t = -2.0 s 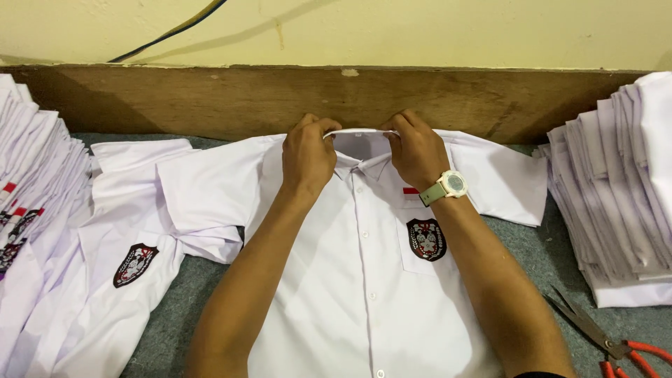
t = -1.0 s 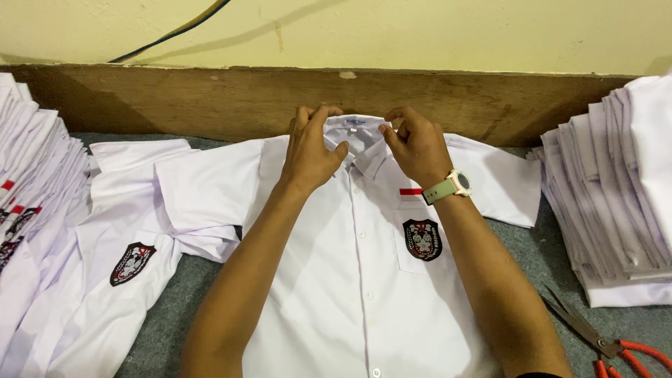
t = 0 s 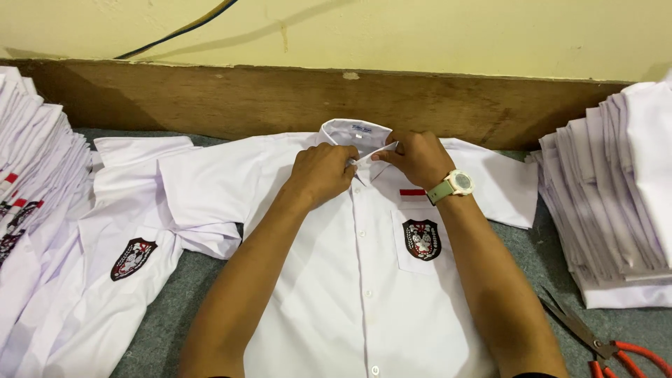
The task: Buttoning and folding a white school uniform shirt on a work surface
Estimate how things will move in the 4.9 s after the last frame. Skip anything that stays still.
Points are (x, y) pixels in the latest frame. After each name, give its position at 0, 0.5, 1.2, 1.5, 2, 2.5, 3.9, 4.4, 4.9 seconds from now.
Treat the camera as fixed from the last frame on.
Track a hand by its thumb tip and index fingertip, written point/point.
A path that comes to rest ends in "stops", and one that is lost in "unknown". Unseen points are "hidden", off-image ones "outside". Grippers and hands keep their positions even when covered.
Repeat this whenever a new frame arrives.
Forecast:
white short-sleeved school uniform shirt: (360, 268) (359, 268) (361, 268) (362, 267) (362, 268) (368, 268) (402, 94) (364, 249) (353, 285)
left hand: (349, 168)/(355, 162) (352, 150)/(351, 123) (337, 141)/(338, 138) (321, 141)/(327, 136) (333, 128)/(329, 118) (446, 145)/(448, 141) (74, 96)/(71, 81) unknown
right hand: (380, 156)/(388, 149) (377, 149)/(389, 160) (380, 140)/(385, 138) (389, 141)/(390, 137) (449, 83)/(453, 92) (511, 323)/(524, 294) unknown

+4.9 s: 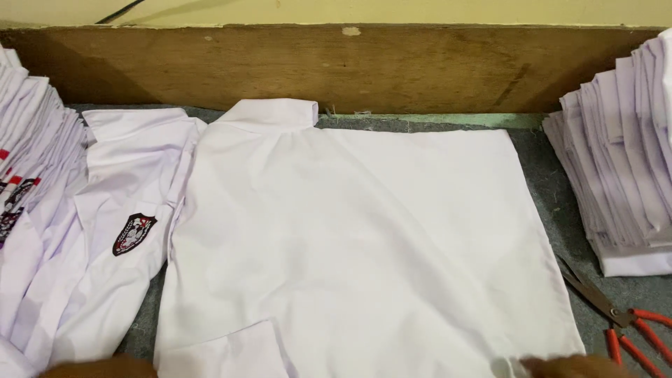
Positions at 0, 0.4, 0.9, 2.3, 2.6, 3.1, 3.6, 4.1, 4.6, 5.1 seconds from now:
white short-sleeved school uniform shirt: (362, 242) (364, 236) (369, 225) (367, 224) (364, 222) (363, 226) (366, 226) (366, 221) (369, 226) (371, 230)
left hand: (39, 309)/(60, 285) (218, 115)/(205, 130) (228, 91)/(215, 95) (317, 90)/(312, 69) (347, 127)/(328, 95) (304, 130)/(286, 108) (355, 140)/(334, 117) (278, 123)/(244, 112) (279, 123)/(242, 110) (279, 125)/(238, 107)
right hand: (597, 340)/(581, 310) (474, 127)/(472, 114) (488, 117)/(498, 118) (453, 98)/(461, 92) (368, 129)/(385, 112) (455, 133)/(474, 118) (365, 145)/(382, 122) (485, 130)/(508, 115) (509, 102)/(509, 108) (513, 112)/(519, 111)

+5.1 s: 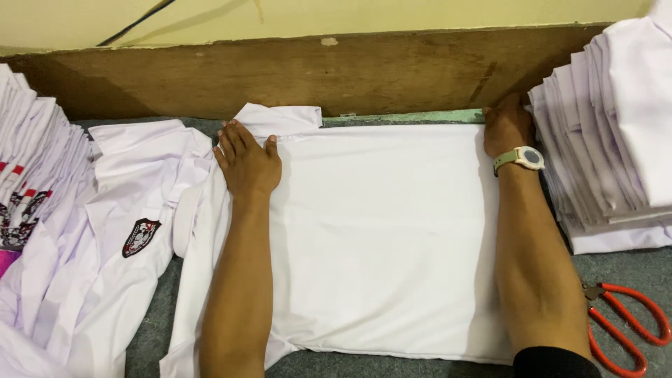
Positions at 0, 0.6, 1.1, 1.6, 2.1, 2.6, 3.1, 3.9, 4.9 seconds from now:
white short-sleeved school uniform shirt: (362, 231) (363, 229) (361, 230) (365, 231) (362, 228) (354, 232) (342, 241) (335, 230) (353, 235)
left hand: (272, 139)/(235, 124) (304, 137)/(286, 121) (274, 125)/(248, 116) (291, 130)/(255, 110) (298, 145)/(279, 129) (207, 193)/(186, 164) (187, 255)/(176, 265) (176, 264)/(163, 265) outside/(176, 363)
right hand: (488, 115)/(494, 114) (391, 146)/(402, 124) (479, 128)/(502, 117) (476, 134)/(503, 116) (415, 150)/(429, 130) (414, 153)/(422, 126) (214, 178)/(201, 181) (167, 145)/(194, 158) (398, 250)/(388, 224)

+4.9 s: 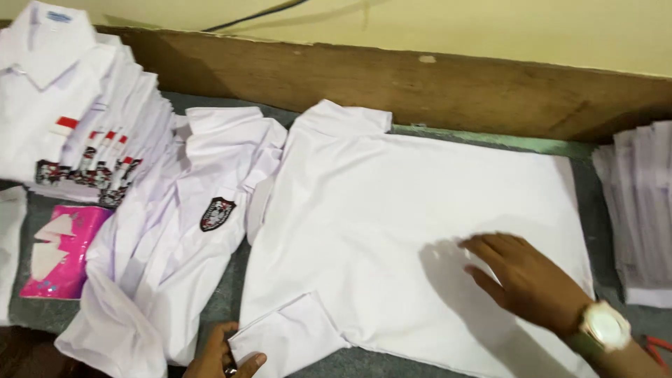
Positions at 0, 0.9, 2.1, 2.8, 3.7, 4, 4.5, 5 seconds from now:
white short-sleeved school uniform shirt: (410, 242) (424, 232) (421, 228) (418, 225) (419, 221) (418, 222) (414, 223) (420, 222)
left hand: (261, 356)/(237, 328) (246, 297)/(259, 300) (275, 278)/(263, 260) (249, 269)/(252, 278) (260, 263)/(260, 269) (258, 261)/(258, 270) (261, 260)/(258, 269) (272, 261)/(255, 255)
right hand: (467, 272)/(461, 245) outside/(585, 364) (431, 259)/(422, 235) (354, 196)/(364, 202) (379, 278)/(391, 268) (397, 282)/(420, 279) (520, 283)/(534, 285) (529, 269)/(536, 266)

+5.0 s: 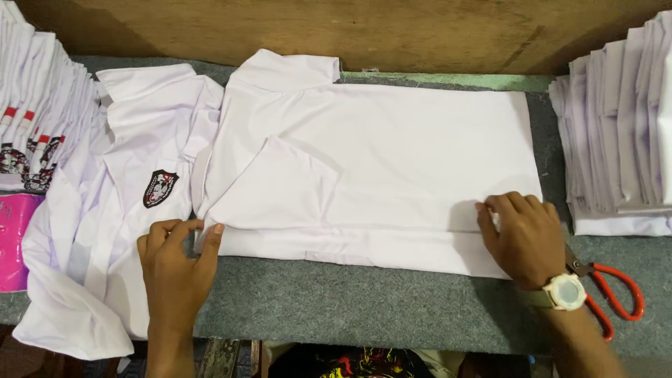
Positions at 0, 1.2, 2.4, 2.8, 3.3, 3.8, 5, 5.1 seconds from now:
left hand: (218, 230)/(202, 226) (205, 233)/(197, 231) (201, 232)/(205, 236) (215, 233)/(208, 234) (214, 235)/(203, 233) (212, 235)/(181, 212) (332, 223)/(346, 213) (329, 266)/(352, 236)
right hand: (480, 208)/(488, 205) (312, 151)/(316, 146) (271, 132)/(268, 119) (282, 223)/(277, 201) (323, 216)/(330, 188) (401, 229)/(407, 219) (494, 212)/(497, 205) (454, 241)/(455, 223)

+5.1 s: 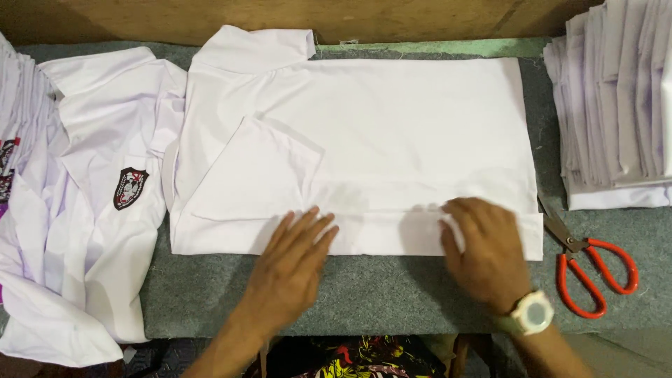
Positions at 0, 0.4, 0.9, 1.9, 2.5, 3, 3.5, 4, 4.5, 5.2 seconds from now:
left hand: (313, 261)/(335, 229) (318, 276)/(296, 225) (310, 262)/(281, 214) (241, 230)/(220, 191) (258, 224)/(243, 182) (276, 196)/(268, 157) (262, 186)/(242, 150) (307, 192)/(293, 142) (241, 139)/(234, 117) (230, 131)/(228, 122)
right hand: (443, 227)/(444, 207) (415, 245)/(428, 199) (411, 242)/(430, 192) (467, 233)/(489, 190) (443, 227)/(468, 180) (443, 222)/(459, 178) (458, 223)/(481, 179) (429, 179)/(429, 182) (302, 159)/(313, 145) (303, 186)/(295, 147)

